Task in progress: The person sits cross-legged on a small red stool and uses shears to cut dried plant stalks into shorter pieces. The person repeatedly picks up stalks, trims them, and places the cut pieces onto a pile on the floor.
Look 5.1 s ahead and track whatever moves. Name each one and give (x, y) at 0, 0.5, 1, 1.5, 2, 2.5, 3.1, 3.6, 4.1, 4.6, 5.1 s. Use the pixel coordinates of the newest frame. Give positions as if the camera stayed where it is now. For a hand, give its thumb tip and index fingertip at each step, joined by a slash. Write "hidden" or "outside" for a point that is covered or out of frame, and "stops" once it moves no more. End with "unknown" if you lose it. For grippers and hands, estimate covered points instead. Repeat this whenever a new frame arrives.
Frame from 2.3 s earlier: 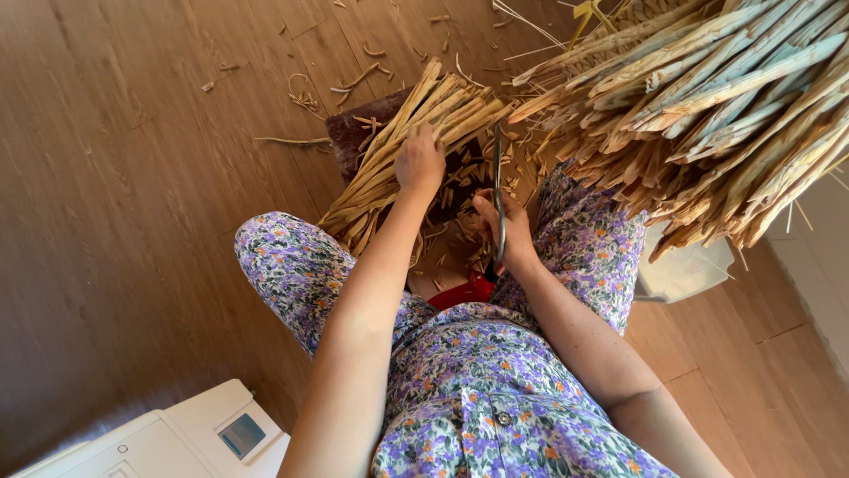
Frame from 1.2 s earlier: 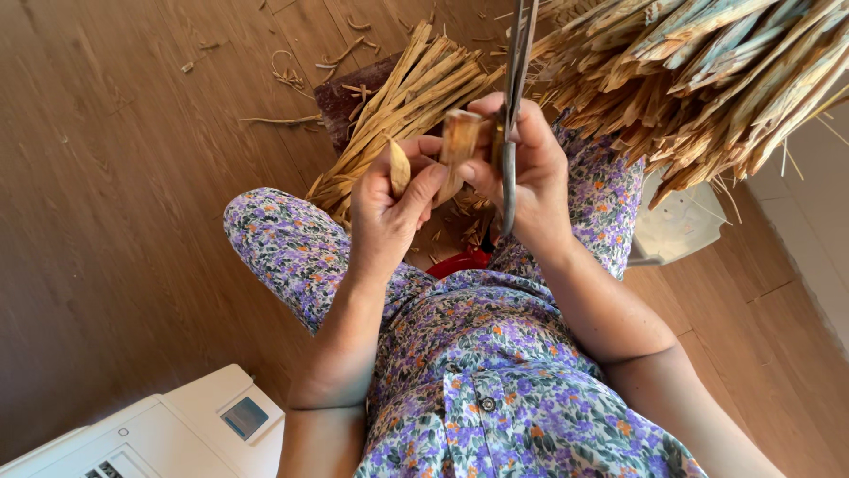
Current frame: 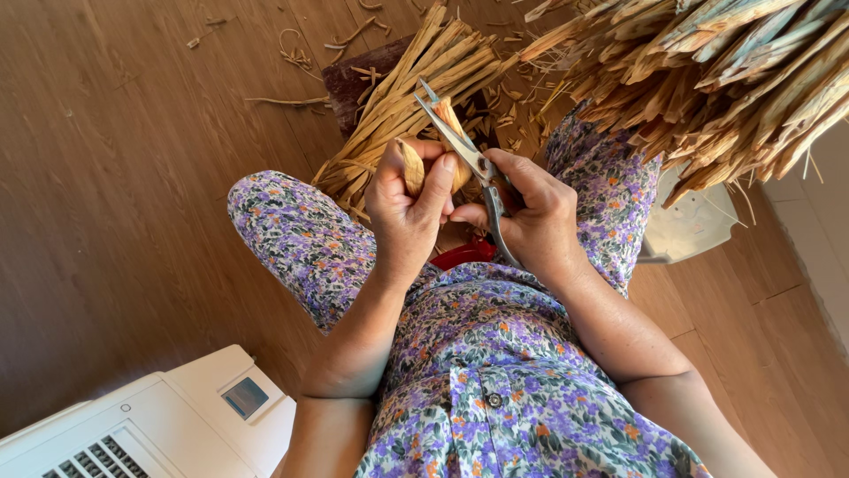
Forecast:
metal shears: (479, 165) (448, 147) (487, 152) (502, 158) (507, 146) (545, 92) (544, 89) (474, 157) (466, 165) (475, 174) (531, 139)
handful of dried stalks: (430, 165) (343, 164) (284, 198) (415, 110) (421, 95) (415, 147) (445, 154) (403, 151) (413, 156) (422, 159) (398, 126)
left hand: (448, 161)/(442, 163) (353, 155)/(343, 136) (205, 111)/(196, 95) (428, 102)/(436, 72) (440, 95)/(430, 93) (420, 159)/(418, 158) (471, 161)/(452, 140) (422, 153)/(423, 139) (436, 159)/(442, 151) (444, 162)/(443, 159) (404, 122)/(421, 108)
right hand: (453, 216)/(490, 152) (428, 186)/(454, 146) (466, 153)/(492, 133) (489, 153)/(493, 144) (493, 150)/(496, 141) (488, 152)/(512, 98) (470, 146)/(504, 95) (447, 218)/(473, 140) (437, 227)/(466, 145) (449, 222)/(469, 162) (498, 174)/(511, 150)

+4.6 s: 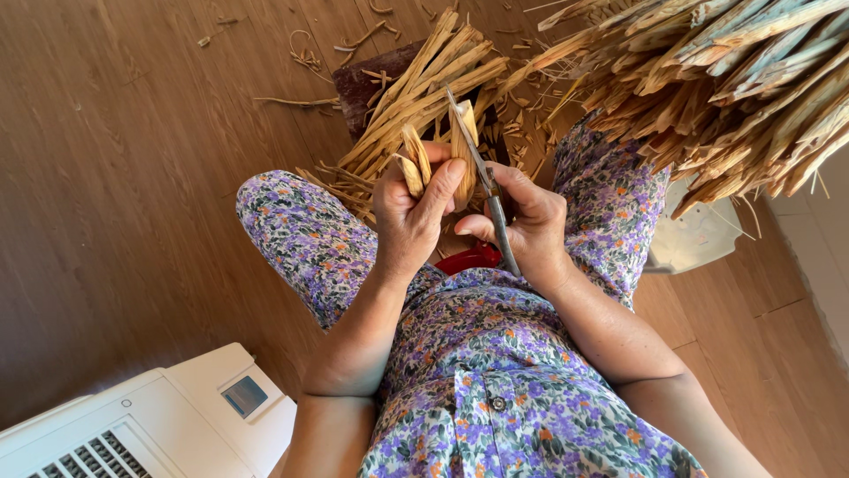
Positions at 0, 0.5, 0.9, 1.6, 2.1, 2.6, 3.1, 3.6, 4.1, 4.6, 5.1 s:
metal shears: (484, 178) (540, 146) (514, 160) (496, 154) (551, 104) (557, 109) (532, 115) (475, 173) (476, 179) (525, 150) (513, 156)
handful of dried stalks: (432, 162) (410, 128) (446, 90) (411, 133) (421, 176) (445, 180) (434, 172) (408, 162) (410, 163) (410, 110) (431, 131)
left hand: (455, 165)/(454, 162) (417, 124)/(433, 111) (467, 96)/(454, 94) (435, 140)/(430, 128) (444, 181)/(434, 176) (468, 186)/(458, 175) (463, 172)/(453, 165) (434, 161)/(438, 154) (433, 161)/(437, 154) (441, 98)/(436, 86) (453, 130)/(449, 119)
right hand: (458, 225)/(478, 166) (506, 179)/(520, 156) (496, 162)/(498, 162) (476, 166)/(487, 149) (490, 146)/(517, 98) (497, 171)/(513, 111) (480, 178)/(503, 119) (447, 228)/(475, 154) (454, 221)/(479, 167) (500, 156)/(509, 147) (493, 161)/(499, 154)

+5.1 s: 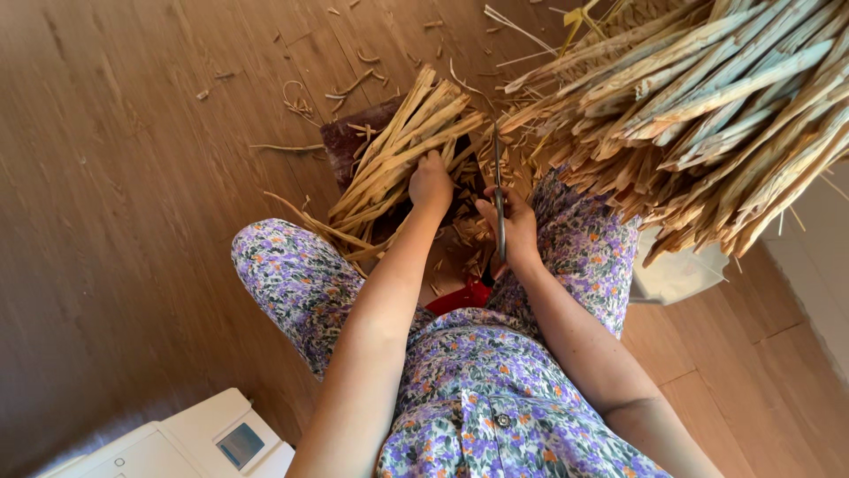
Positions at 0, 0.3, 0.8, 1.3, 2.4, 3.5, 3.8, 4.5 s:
metal shears: (499, 195) (490, 197) (548, 146) (484, 177) (497, 196) (451, 227) (461, 226) (492, 201)
handful of dried stalks: (419, 173) (418, 168) (396, 241) (396, 222) (417, 236) (389, 220) (398, 216) (419, 121)
left hand: (441, 171)/(436, 161) (435, 165)/(422, 155) (420, 239)/(414, 232) (424, 226)/(429, 210) (448, 241)/(449, 234) (417, 216)/(421, 210) (426, 213)/(434, 213) (438, 119)/(425, 110)
right hand: (479, 202)/(485, 193) (472, 208)/(483, 194) (493, 175)/(516, 140) (445, 245)/(452, 196) (456, 231)/(473, 185) (431, 276)/(456, 212) (443, 265)/(462, 219) (472, 204)/(481, 191)

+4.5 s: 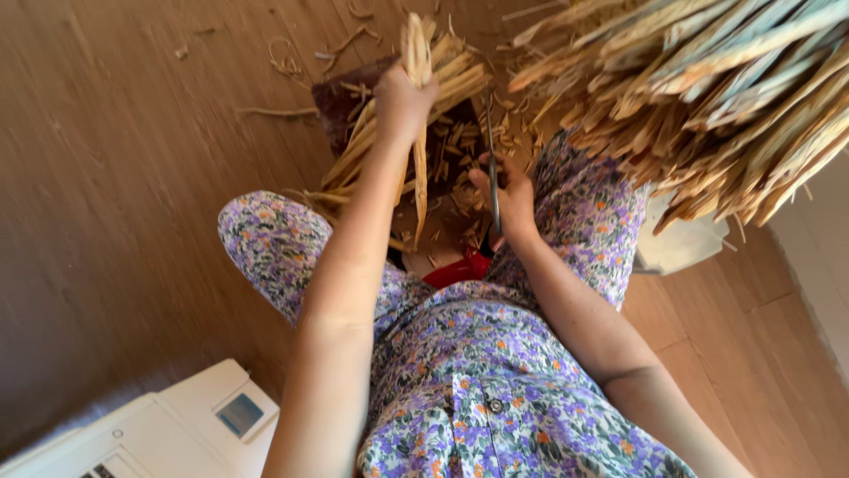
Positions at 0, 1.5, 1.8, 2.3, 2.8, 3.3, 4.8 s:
metal shears: (492, 169) (574, 136) (554, 153) (538, 163) (541, 174) (537, 160) (462, 196)
handful of dried stalks: (417, 82) (419, 182) (440, 199) (442, 207) (449, 209) (451, 203) (393, 186)
left hand: (437, 80)/(424, 71) (447, 187)/(440, 180) (474, 207)/(452, 193) (474, 210)/(456, 192) (483, 220)/(466, 201) (483, 212)/(466, 204) (424, 185)/(427, 174)
right hand: (472, 172)/(481, 159) (504, 186)/(534, 136) (489, 196)/(519, 146) (490, 206)/(517, 150) (492, 203)/(517, 156) (487, 198)/(512, 150) (441, 251)/(463, 181)

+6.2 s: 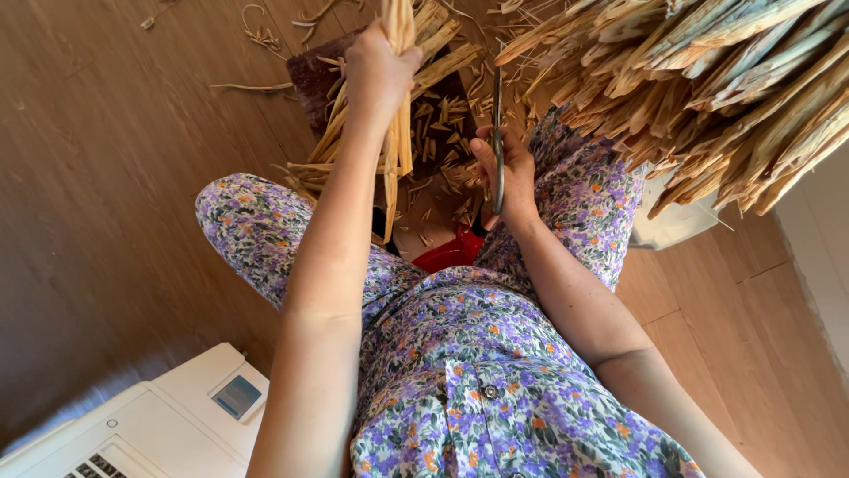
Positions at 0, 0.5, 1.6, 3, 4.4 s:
metal shears: (497, 139) (493, 136) (548, 95) (551, 111) (532, 169)
handful of dried stalks: (395, 64) (408, 82) (417, 141) (391, 195) (407, 206)
left hand: (420, 43)/(407, 31) (429, 80)/(425, 53) (435, 142)/(425, 139) (420, 182)/(405, 174) (448, 199)/(431, 178)
right hand: (473, 141)/(477, 137) (472, 141)/(474, 138) (488, 138)/(512, 95) (477, 178)/(506, 118) (460, 192)/(496, 137)

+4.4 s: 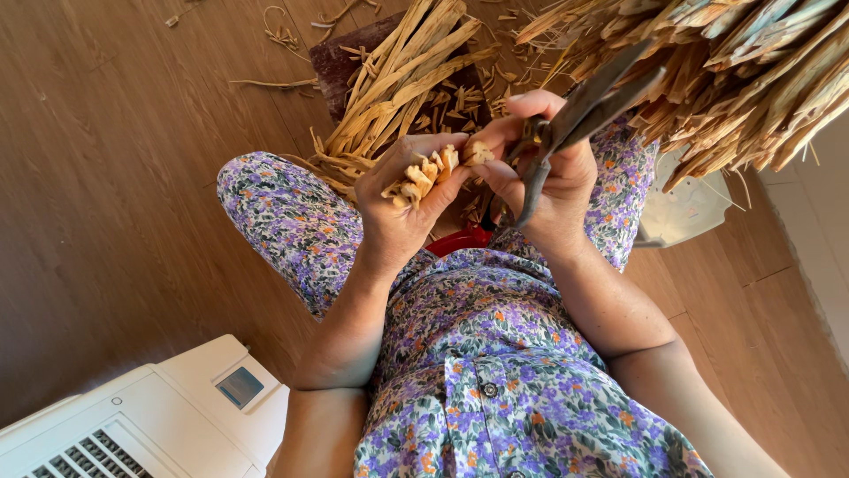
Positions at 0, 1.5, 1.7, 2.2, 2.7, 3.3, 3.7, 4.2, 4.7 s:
metal shears: (550, 139) (479, 145) (499, 127) (500, 129) (506, 134) (480, 139) (476, 137) (533, 98) (505, 99)
handful of dried stalks: (427, 175) (388, 144) (314, 133) (377, 80) (417, 63) (410, 71) (361, 102) (397, 151) (406, 147)
left hand: (467, 170)/(452, 146) (421, 139)/(416, 121) (342, 110)/(337, 89) (407, 63)/(409, 45) (436, 50)/(427, 41) (426, 79)/(414, 59) (394, 96)/(384, 89) (435, 159)/(433, 143) (441, 146)/(438, 129)
right hand: (478, 165)/(517, 107) (453, 183)/(472, 133) (471, 151)/(483, 124) (481, 141)/(486, 127) (489, 131)/(483, 132) (462, 139)/(459, 140) (453, 162)/(468, 123) (475, 121)/(504, 81) (455, 144)/(476, 90)

